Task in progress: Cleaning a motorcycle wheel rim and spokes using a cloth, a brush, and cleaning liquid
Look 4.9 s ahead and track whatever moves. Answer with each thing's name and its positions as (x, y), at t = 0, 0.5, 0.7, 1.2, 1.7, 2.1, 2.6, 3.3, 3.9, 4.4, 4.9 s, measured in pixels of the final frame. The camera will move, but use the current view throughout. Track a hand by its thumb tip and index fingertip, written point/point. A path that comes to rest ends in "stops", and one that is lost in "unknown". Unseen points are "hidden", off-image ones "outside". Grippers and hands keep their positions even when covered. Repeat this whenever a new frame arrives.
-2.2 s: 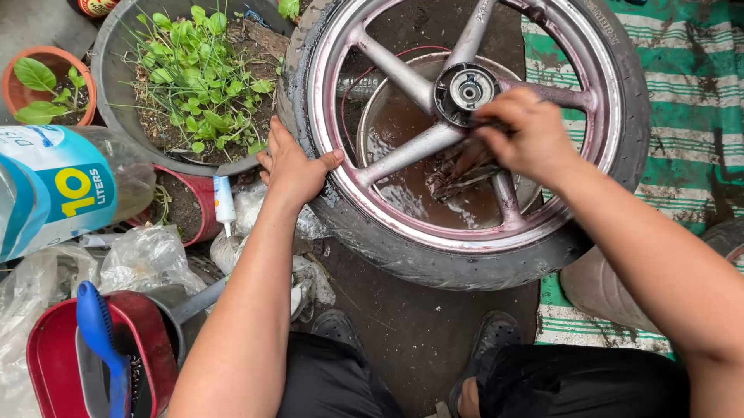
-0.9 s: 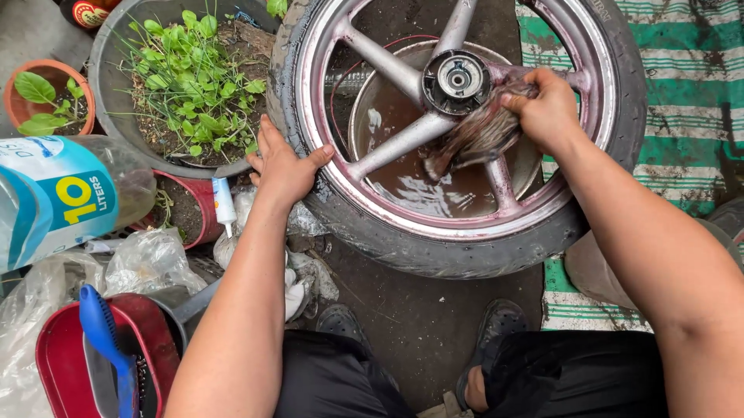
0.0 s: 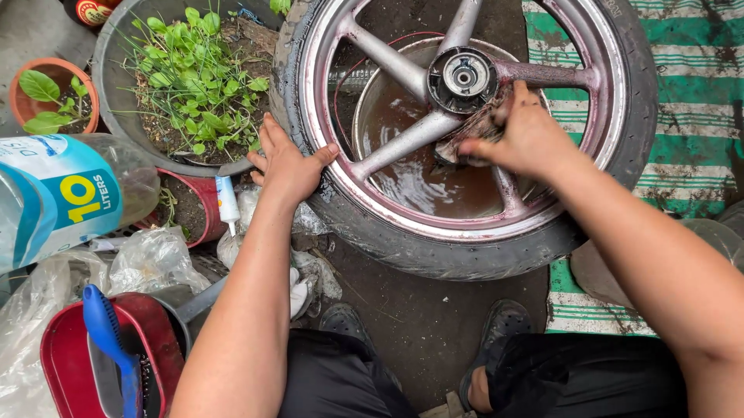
dirty brown wet cloth: (474, 136) (472, 149) (482, 173) (481, 155) (470, 148) (474, 152) (454, 174) (417, 199) (406, 169) (427, 158) (438, 149)
left hand: (338, 148)/(266, 117) (330, 142)/(257, 113) (330, 143)/(257, 114) (329, 143)/(258, 114) (330, 141)/(258, 115) (318, 139)/(254, 108) (257, 130)/(244, 133) (270, 134)/(260, 112) (327, 101)/(312, 101) (394, 163)/(402, 127) (401, 144)/(393, 135)
right hand: (454, 147)/(516, 87) (472, 174)/(519, 154) (468, 190)/(516, 149) (481, 200)/(517, 160) (470, 168)/(500, 143) (456, 190)/(503, 171) (463, 237)/(465, 220) (433, 213)/(434, 201) (409, 170)/(401, 156) (461, 149)/(463, 134) (486, 131)/(476, 123)

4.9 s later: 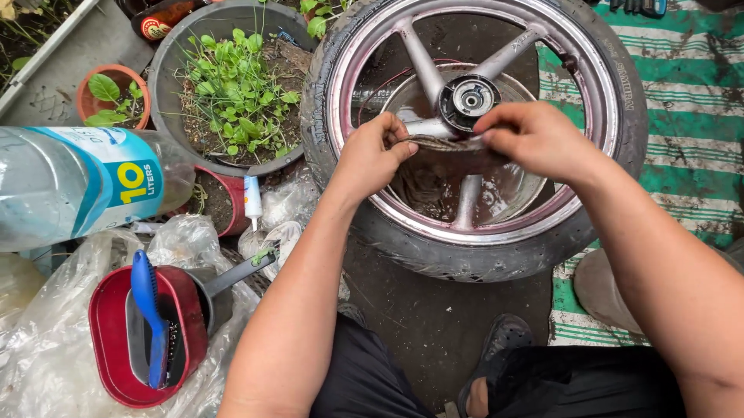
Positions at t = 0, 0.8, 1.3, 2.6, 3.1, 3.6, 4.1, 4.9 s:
motorcycle wheel with silver spokes and black tire: (471, 101) (472, 100) (466, 85) (467, 90) (467, 91) (466, 90) (461, 81) (460, 78)
dirty brown wet cloth: (444, 157) (423, 230) (409, 195) (369, 163) (360, 157) (347, 98) (342, 103) (367, 113)
left hand: (411, 150)/(405, 142) (315, 148)/(312, 126) (290, 160)/(287, 165) (292, 122)/(300, 128) (294, 125)/(303, 130) (294, 125)/(299, 129) (296, 120)/(296, 124) (299, 118)/(295, 111)
right hand: (487, 143)/(479, 136) (416, 229)/(420, 227) (405, 223)/(424, 222) (376, 188)/(356, 174) (366, 166)/(350, 155) (351, 98)/(348, 93) (352, 112)/(339, 103) (376, 45)/(380, 52)

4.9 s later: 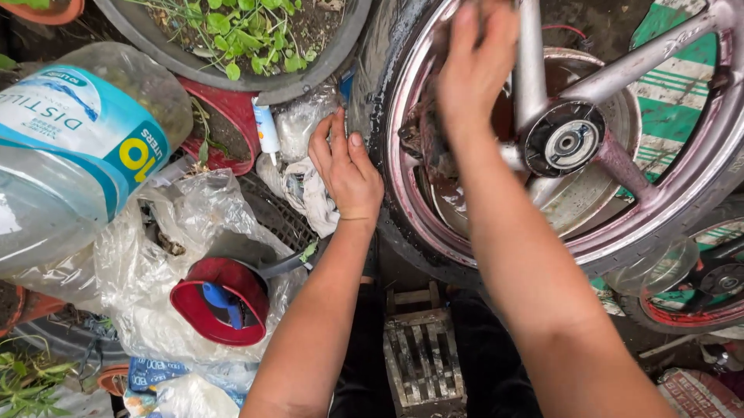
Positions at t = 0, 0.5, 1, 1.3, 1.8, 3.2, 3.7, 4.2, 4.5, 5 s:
dirty brown wet cloth: (432, 128) (421, 123) (439, 66) (418, 94) (434, 159) (466, 210) (457, 200) (485, 219) (457, 201) (456, 202)
left hand: (350, 138)/(340, 111) (352, 138)/(341, 116) (353, 137)/(343, 119) (353, 138)/(344, 123) (348, 137)/(339, 122) (346, 138)/(333, 123) (347, 138)/(334, 124) (345, 138)/(334, 126) (349, 138)/(336, 125) (352, 140)/(340, 129)
right hand: (469, 19)/(471, 21) (423, 57)/(432, 51) (429, 81)/(443, 46) (425, 82)/(431, 69) (405, 207)/(401, 176) (471, 261)/(468, 248) (439, 242)/(436, 232) (486, 261)/(476, 249) (435, 250)/(420, 237) (418, 230)/(409, 220)

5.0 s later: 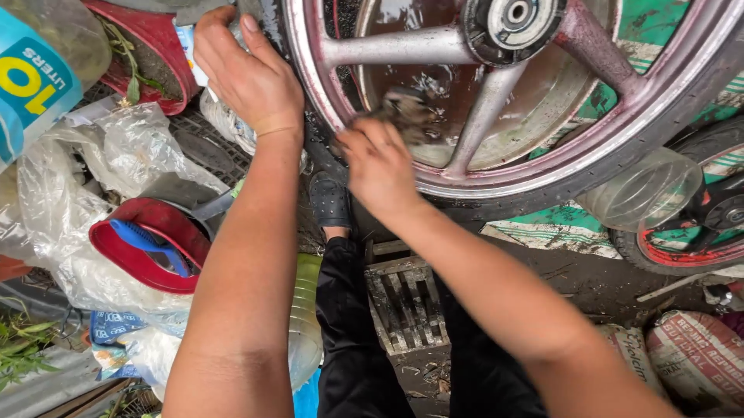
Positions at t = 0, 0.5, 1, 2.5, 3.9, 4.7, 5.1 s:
motorcycle wheel with silver spokes and black tire: (516, 15) (515, 14) (512, 12) (495, 15) (513, 15) stops
dirty brown wet cloth: (401, 115) (433, 138) (445, 142) (465, 115) (555, 58) (553, 98) (536, 93)
left hand: (240, 21)/(233, 14) (240, 21)/(233, 13) (239, 18)/(232, 12) (301, 72)/(239, 67) (305, 39)/(238, 31) (300, 42)/(238, 34) (298, 39)/(237, 30)
right hand: (360, 152)/(347, 141) (440, 205)/(426, 195) (470, 209)/(483, 205) (447, 120)/(460, 106) (511, 103)/(540, 64) (514, 81)/(530, 31) (540, 116)/(568, 74)

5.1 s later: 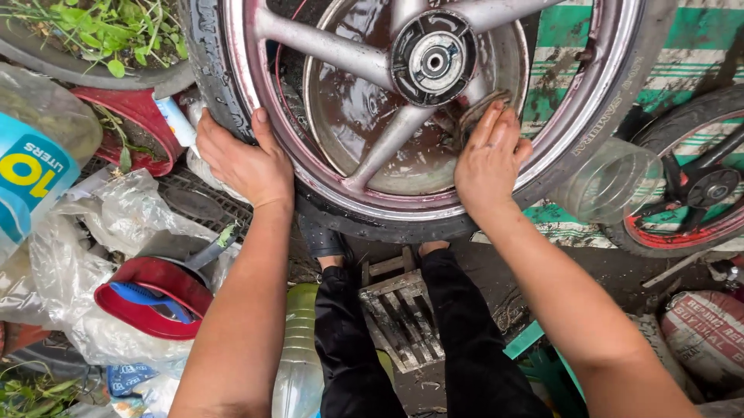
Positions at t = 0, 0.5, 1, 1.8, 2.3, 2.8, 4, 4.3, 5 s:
motorcycle wheel with silver spokes and black tire: (434, 60) (433, 57) (432, 56) (431, 49) (441, 47) (439, 56) (441, 57) (442, 56) (422, 71)
dirty brown wet cloth: (477, 118) (473, 95) (464, 117) (471, 95) (459, 130) (471, 146) (468, 127) (468, 137) (421, 150)
left hand: (252, 111)/(201, 110) (252, 110)/(198, 107) (268, 119)/(207, 107) (286, 111)/(213, 99) (269, 82)/(199, 61) (263, 88)/(204, 61) (275, 87)/(206, 65) (271, 88)/(203, 66) (255, 134)/(193, 123)
right hand: (485, 138)/(500, 100) (452, 111)/(487, 56) (452, 113)/(473, 58) (437, 80)/(465, 35) (468, 116)/(496, 87) (478, 148)/(509, 96) (453, 86)/(495, 64) (469, 160)/(509, 120) (423, 178)/(459, 148)

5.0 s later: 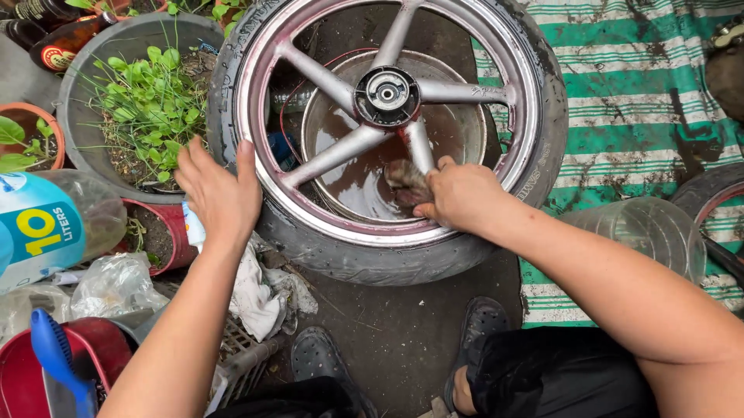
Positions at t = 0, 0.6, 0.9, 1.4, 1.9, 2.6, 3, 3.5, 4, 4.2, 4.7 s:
motorcycle wheel with silver spokes and black tire: (387, 95) (394, 79) (396, 81) (404, 86) (400, 82) (399, 85) (399, 82) (399, 83) (401, 81) (399, 81) (392, 82)
dirty brown wet cloth: (407, 186) (400, 135) (438, 136) (422, 190) (362, 210) (380, 156) (377, 193) (372, 172) (291, 156) (280, 130) (275, 117)
left hand: (247, 145)/(197, 137) (265, 136)/(215, 127) (255, 123)/(217, 113) (254, 124)/(221, 113) (248, 121)/(219, 113) (234, 125)/(220, 117) (245, 123)/(241, 120) (241, 121)/(236, 119) (236, 127)/(231, 121) stops
right hand: (415, 214)/(444, 183) (413, 118)/(433, 112) (459, 147)/(455, 130) (342, 206)/(340, 205) (350, 208)/(346, 204) (378, 136)/(376, 119) (358, 172)/(338, 157) (383, 152)/(391, 158) (302, 151)/(302, 161) (290, 138)/(299, 145) (285, 125)/(287, 120)

